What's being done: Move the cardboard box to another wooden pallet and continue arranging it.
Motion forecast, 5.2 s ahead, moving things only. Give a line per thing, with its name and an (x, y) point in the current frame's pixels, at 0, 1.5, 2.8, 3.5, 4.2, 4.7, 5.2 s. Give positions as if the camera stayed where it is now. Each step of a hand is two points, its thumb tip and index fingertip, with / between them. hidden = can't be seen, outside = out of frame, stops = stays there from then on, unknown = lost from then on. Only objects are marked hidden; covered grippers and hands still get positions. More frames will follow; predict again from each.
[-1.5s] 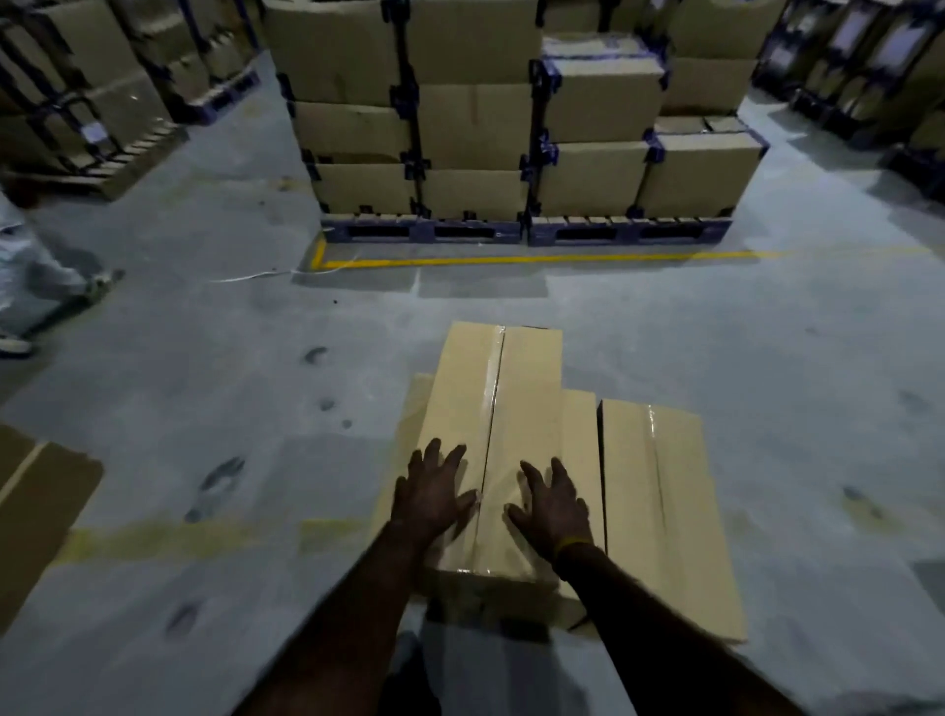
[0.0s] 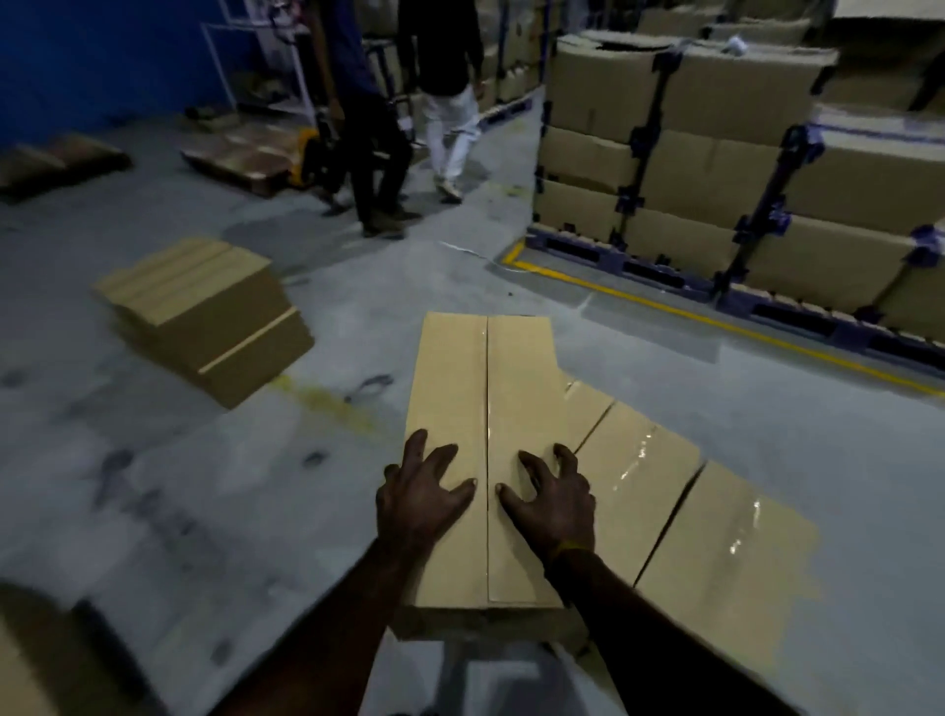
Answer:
taped brown cardboard box: (484, 465) outside outside outside outside outside outside
left hand: (474, 481)/(451, 445) outside outside outside outside outside outside
right hand: (501, 489)/(526, 456) outside outside outside outside outside outside

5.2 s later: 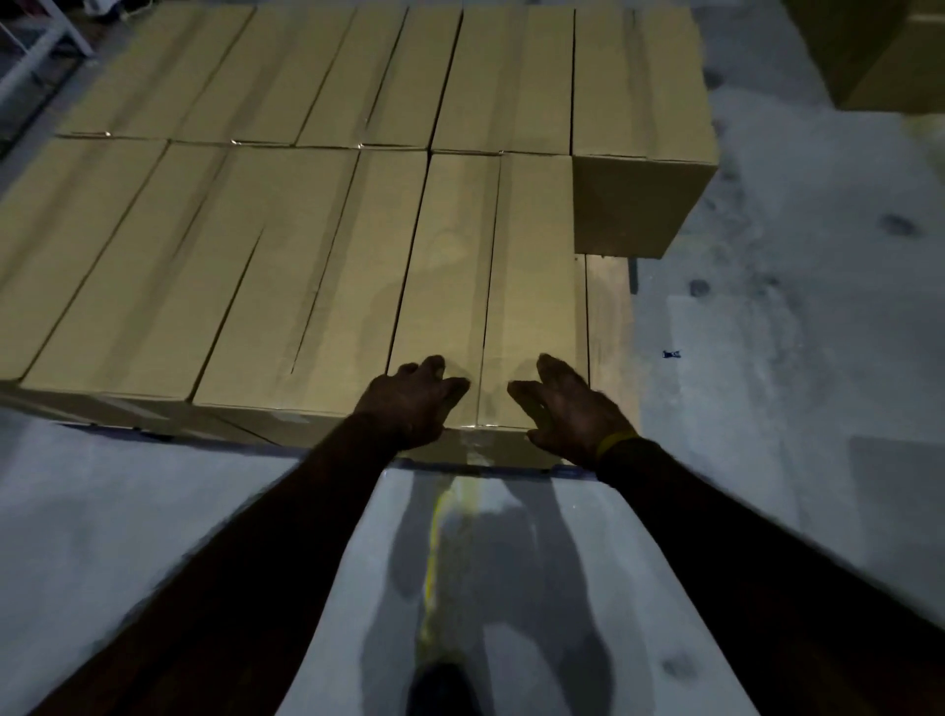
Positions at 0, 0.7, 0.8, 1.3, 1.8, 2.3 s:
taped brown cardboard box: (489, 288) (502, 306) stops
left hand: (447, 420)/(466, 374) outside unknown
right hand: (532, 429)/(515, 374) outside unknown

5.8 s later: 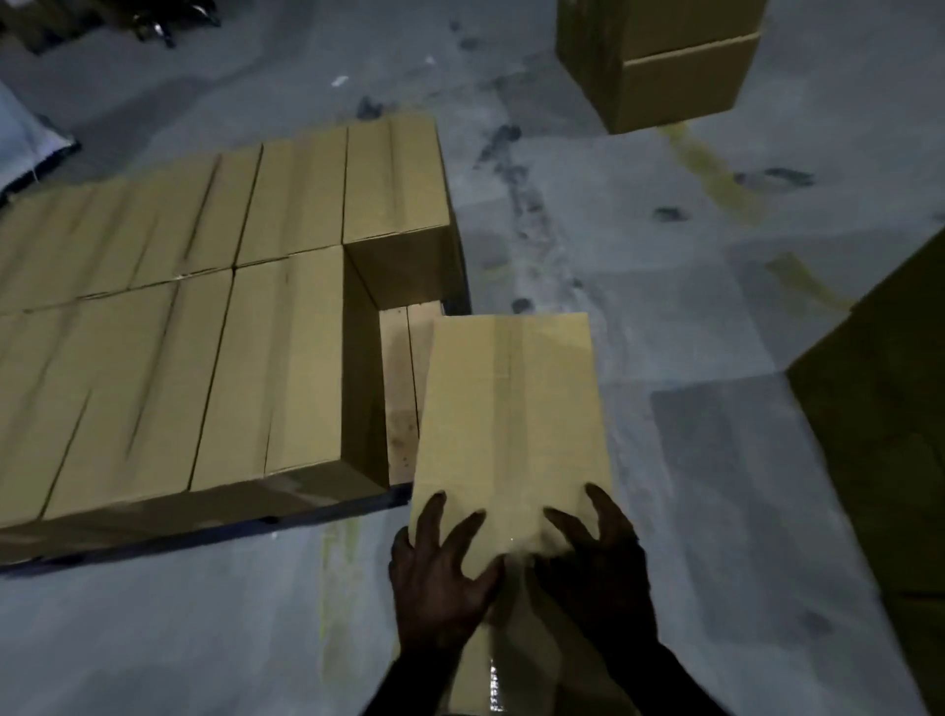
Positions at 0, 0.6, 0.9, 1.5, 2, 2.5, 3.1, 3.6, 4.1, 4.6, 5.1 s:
taped brown cardboard box: hidden (432, 399) (428, 393) (424, 392) (420, 368) (420, 355) (420, 334) (422, 330) (424, 328) (422, 329) (416, 354)

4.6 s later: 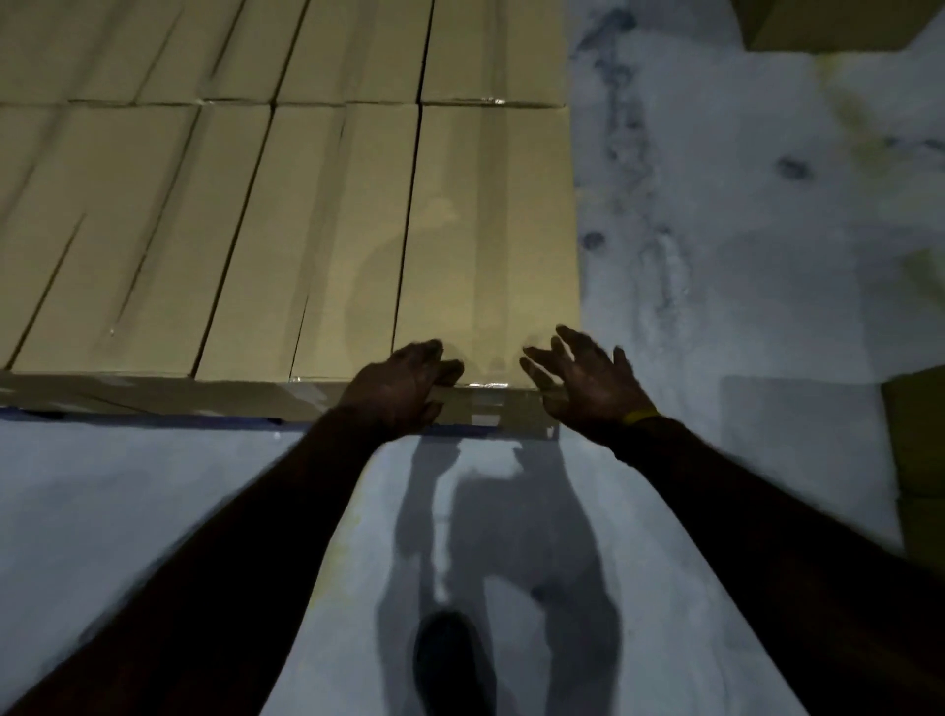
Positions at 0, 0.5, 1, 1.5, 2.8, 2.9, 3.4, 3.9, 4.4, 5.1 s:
taped brown cardboard box: (490, 244) (496, 265) stops
taped brown cardboard box: hidden outside outside outside outside outside outside outside (343, 361) outside
left hand: (437, 401)/(458, 353) (770, 522)/(801, 451) outside outside outside outside unknown
right hand: (547, 388)/(530, 338) (864, 552)/(877, 470) outside outside outside outside unknown

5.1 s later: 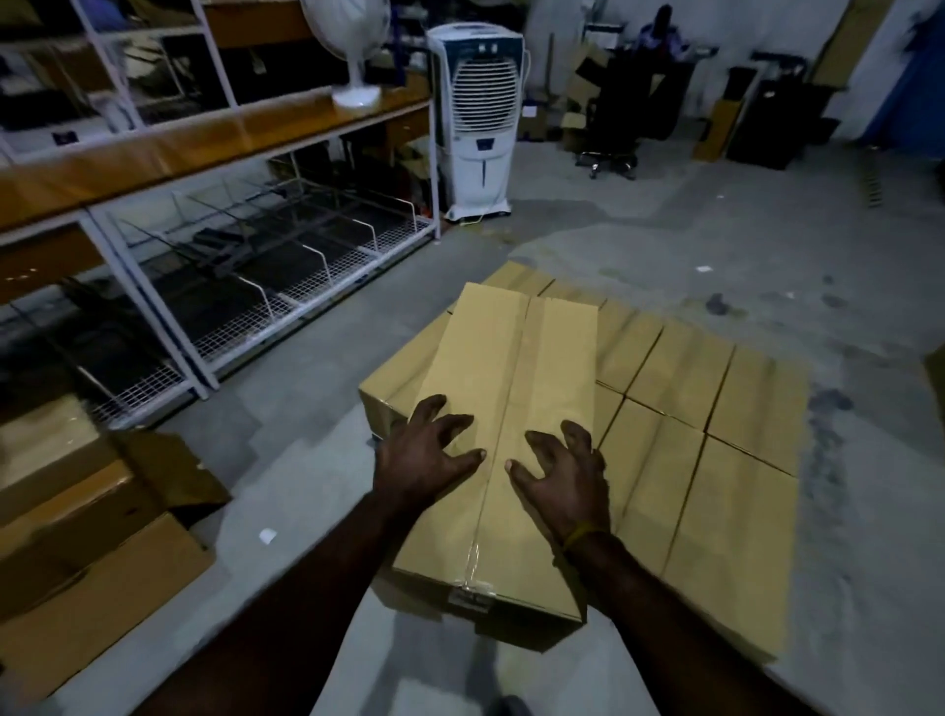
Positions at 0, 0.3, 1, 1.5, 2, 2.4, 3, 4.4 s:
taped brown cardboard box: (505, 443) (424, 360) (362, 285) (406, 281) (405, 293) (407, 300) (412, 308) (412, 306)
left hand: (482, 445)/(465, 408) (410, 373)/(399, 344) (351, 288)/(354, 272) (394, 288)/(396, 277) (393, 299)/(397, 289) (393, 306)/(397, 295) (397, 313)/(401, 303) (390, 320)/(398, 308)
right hand: (506, 456)/(526, 427) (433, 384)/(454, 362) (367, 300)/(389, 291) (406, 296)/(422, 291) (403, 307)/(421, 303) (405, 312)/(423, 307) (409, 319)/(428, 314) (407, 322)/(423, 315)

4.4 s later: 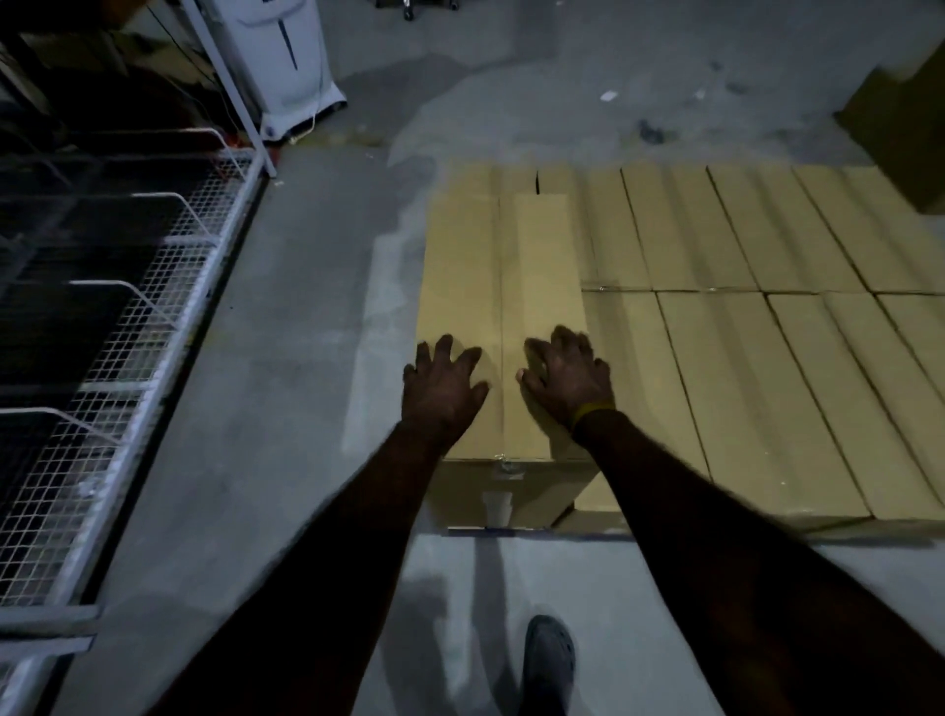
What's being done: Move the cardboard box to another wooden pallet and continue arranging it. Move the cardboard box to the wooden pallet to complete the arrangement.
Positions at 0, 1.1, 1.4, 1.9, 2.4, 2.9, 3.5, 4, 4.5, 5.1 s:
taped brown cardboard box: (502, 332) (536, 376) (536, 376) hidden hidden hidden hidden hidden hidden hidden
left hand: (484, 384)/(473, 348) outside unknown
right hand: (526, 369)/(537, 338) outside unknown

